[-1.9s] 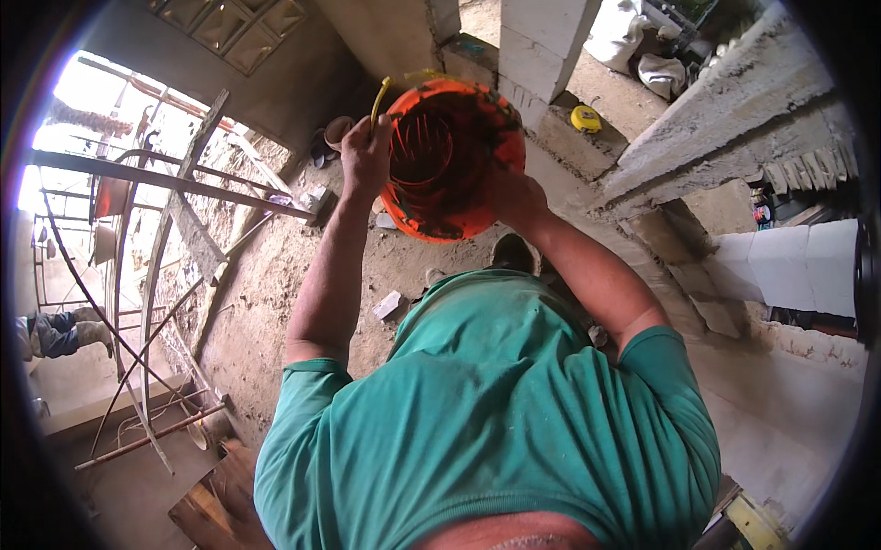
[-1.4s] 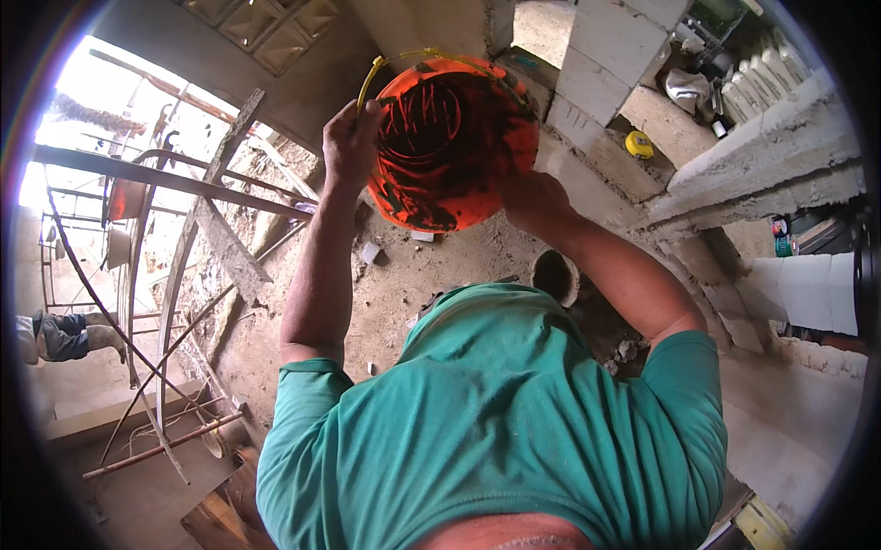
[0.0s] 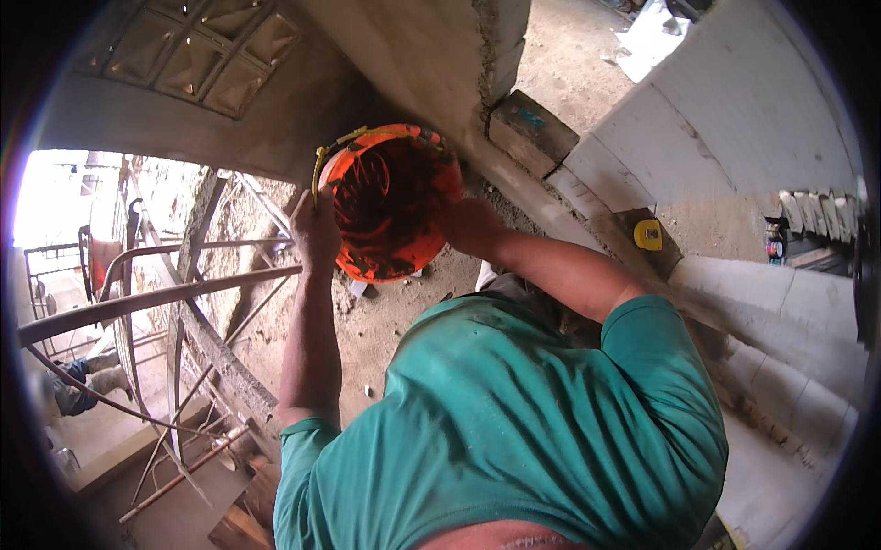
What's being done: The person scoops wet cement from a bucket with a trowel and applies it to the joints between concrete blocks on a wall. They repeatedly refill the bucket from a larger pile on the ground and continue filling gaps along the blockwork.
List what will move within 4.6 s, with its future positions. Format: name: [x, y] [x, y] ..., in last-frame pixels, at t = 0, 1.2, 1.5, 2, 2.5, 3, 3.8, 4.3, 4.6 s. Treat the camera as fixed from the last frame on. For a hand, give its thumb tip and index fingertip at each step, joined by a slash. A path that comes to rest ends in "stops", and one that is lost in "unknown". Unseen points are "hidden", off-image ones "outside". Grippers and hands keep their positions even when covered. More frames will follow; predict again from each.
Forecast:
orange bucket with yellow handle: [388, 202] [350, 179] [341, 188] [334, 229] [332, 238] [337, 242] [340, 239] [342, 247] [334, 242]
wooden-handled trowel: [429, 206] [377, 225] [396, 213] [514, 158] [487, 138] [492, 136] [497, 137] [507, 144] [436, 194]
left hand: [328, 188]/[328, 207] [278, 180]/[288, 195] [273, 202]/[282, 215] [280, 228]/[290, 227] [278, 243]/[289, 240] [286, 247]/[297, 251] [290, 242]/[301, 253] [297, 247]/[307, 252] [284, 241]/[295, 247]
right hand: [452, 224]/[452, 221] [386, 224]/[380, 229] [423, 237]/[411, 231] [490, 189]/[501, 179] [471, 143]/[488, 141] [478, 144]/[492, 140] [488, 142]/[496, 142] [491, 181]/[505, 170] [459, 245]/[457, 221]

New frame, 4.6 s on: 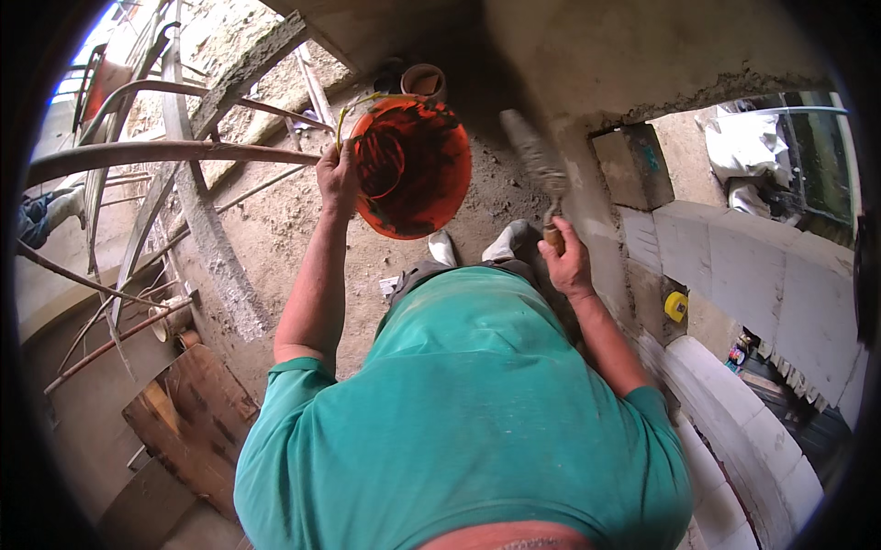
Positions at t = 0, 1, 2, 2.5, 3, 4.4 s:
orange bucket with yellow handle: [409, 166] [443, 160] [443, 149] [406, 163] [394, 150] [404, 157]
wooden-handled trowel: [548, 179] [470, 182] [494, 199] [621, 220] [631, 216] [638, 215]
left hand: [350, 138]/[359, 150] [391, 112]/[383, 130] [367, 110]/[373, 129] [357, 125]/[365, 126] [340, 115]/[349, 120] [351, 120]/[361, 120]
right hand: [544, 239]/[554, 216] [487, 207]/[487, 196] [510, 247]/[500, 224] [601, 240]/[602, 230] [631, 229]/[625, 218] [638, 228]/[631, 216]

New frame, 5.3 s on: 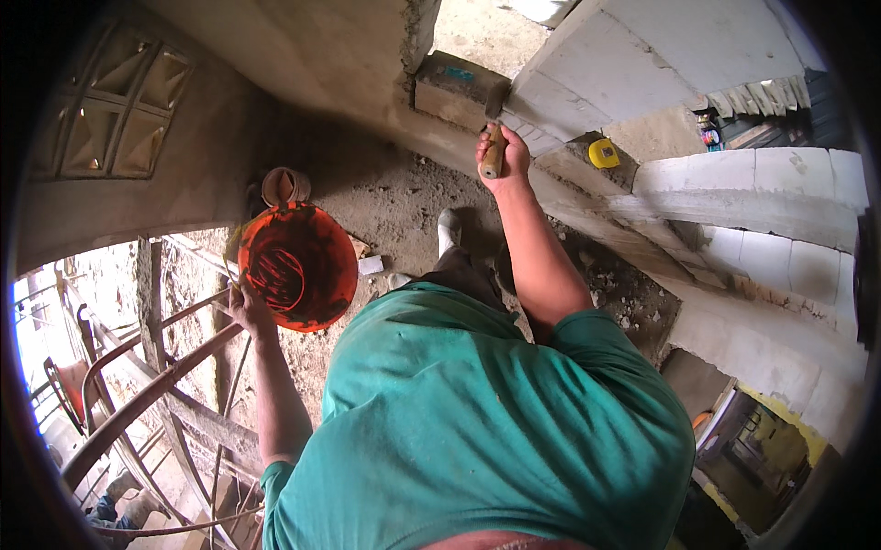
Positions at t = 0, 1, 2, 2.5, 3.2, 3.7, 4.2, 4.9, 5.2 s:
orange bucket with yellow handle: [297, 267] [297, 254] [310, 237] [340, 247] [368, 252] [360, 274] [368, 263] [361, 285] [359, 283]
wooden-handled trowel: [494, 118] [379, 209] [355, 236] [380, 227] [445, 119] [446, 123] [434, 113] [482, 150] [495, 156]
left hand: [241, 277]/[248, 273] [244, 263]/[250, 256] [255, 231]/[263, 240] [292, 245]/[297, 261] [313, 280]/[327, 291] [311, 294]/[325, 308] [314, 286]/[324, 299] [311, 305]/[323, 315] [309, 305]/[322, 316]
right hand: [504, 126]/[492, 124] [423, 246]/[415, 222] [377, 244]/[366, 234] [406, 235]/[397, 223] [463, 155]/[463, 137] [458, 154]/[461, 137] [444, 141]/[448, 126] [488, 171]/[492, 159] [507, 178]/[510, 167]

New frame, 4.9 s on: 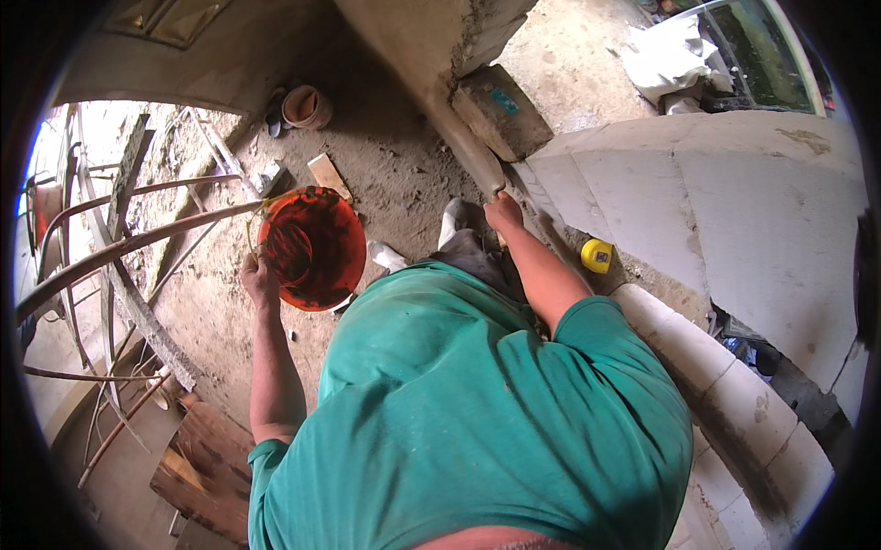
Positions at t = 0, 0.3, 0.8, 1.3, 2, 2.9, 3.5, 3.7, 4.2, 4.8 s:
orange bucket with yellow handle: [311, 249] [311, 245] [311, 244] [308, 250] [314, 222] [311, 211] [365, 235] [374, 250] [448, 307] [472, 382]
wooden-handled trowel: [491, 179] [500, 191] [517, 182] [523, 235] [548, 248] [494, 328] [481, 352] [474, 370] [465, 416] [415, 428]
left hand: [260, 246]/[267, 259] [259, 244]/[266, 259] [259, 242]/[266, 254] [258, 247]/[264, 260] [264, 210]/[268, 224] [283, 183]/[276, 186] [337, 198]/[327, 198] [358, 215]/[346, 208] [462, 279]/[443, 269] [513, 381]/[504, 361]
right hand: [485, 202]/[496, 191] [498, 217]/[508, 208] [513, 216]/[524, 202] [522, 265]/[532, 253] [543, 276]/[553, 264] [476, 357]/[483, 350] [461, 372]/[467, 369] [452, 385]/[459, 381] [439, 422]/[445, 420] [387, 429]/[391, 425]

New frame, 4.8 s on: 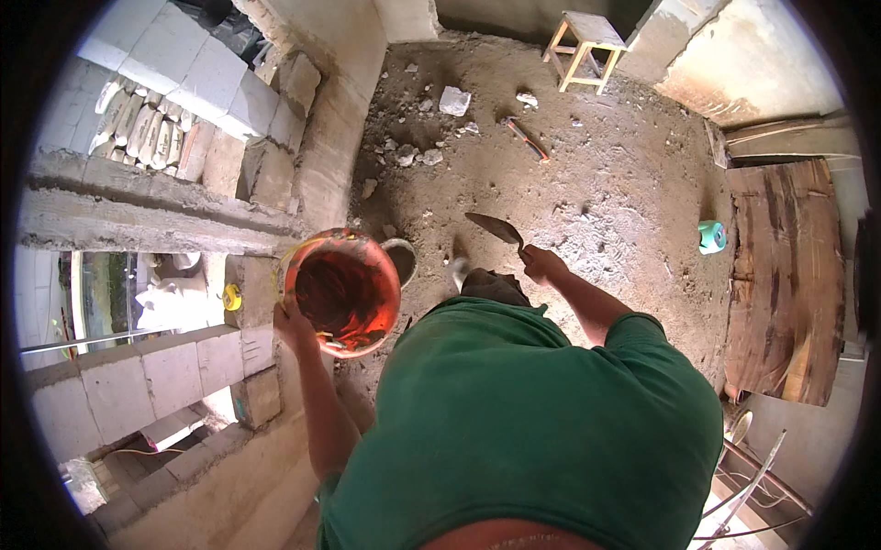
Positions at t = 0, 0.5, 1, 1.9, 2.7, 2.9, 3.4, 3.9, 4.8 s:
orange bucket with yellow handle: [341, 293] [362, 163] [466, 40] outside outside outside outside [484, 0] [476, 13]
wooden-handled trowel: [504, 232] [486, 154] [479, 22] outside outside outside outside [500, 18] [505, 27]
left hand: [288, 294]/[294, 305] [286, 153]/[299, 165] [416, 8]/[411, 25] outside outside outside outside outside outside
right hand: [526, 261]/[526, 255] [514, 198]/[509, 170] [518, 61]/[502, 37] [517, 23]/[513, 2] [542, 6]/[545, 2] outside outside [512, 44]/[516, 49] [525, 65]/[515, 47]

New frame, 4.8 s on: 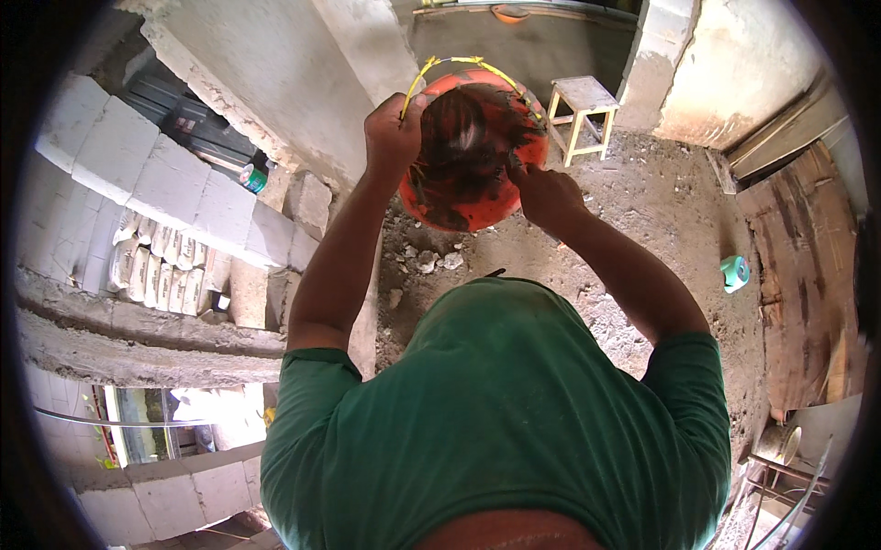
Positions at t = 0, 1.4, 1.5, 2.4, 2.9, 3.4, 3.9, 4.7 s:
orange bucket with yellow handle: [469, 150] [483, 108] [487, 96] [462, 62] [459, 46] [467, 34] [462, 15] [455, 10]
wooden-handled trowel: [501, 148] [520, 145] [513, 139] [479, 80] [542, 47] [586, 69] [570, 29] [538, 18]
left hand: [421, 98]/[412, 116] [478, 85]/[473, 90] [480, 81]/[475, 85] [440, 52]/[435, 60] [440, 37]/[438, 43] [448, 22]/[445, 27] [444, 6]/[441, 9] [440, 3]/[436, 7]
right hand: [528, 189]/[515, 169] [530, 173]/[533, 171] [519, 153]/[523, 161] [492, 89]/[490, 88] [550, 67]/[556, 64] [576, 78]/[582, 81] [565, 37]/[571, 39] [537, 26]/[541, 26]

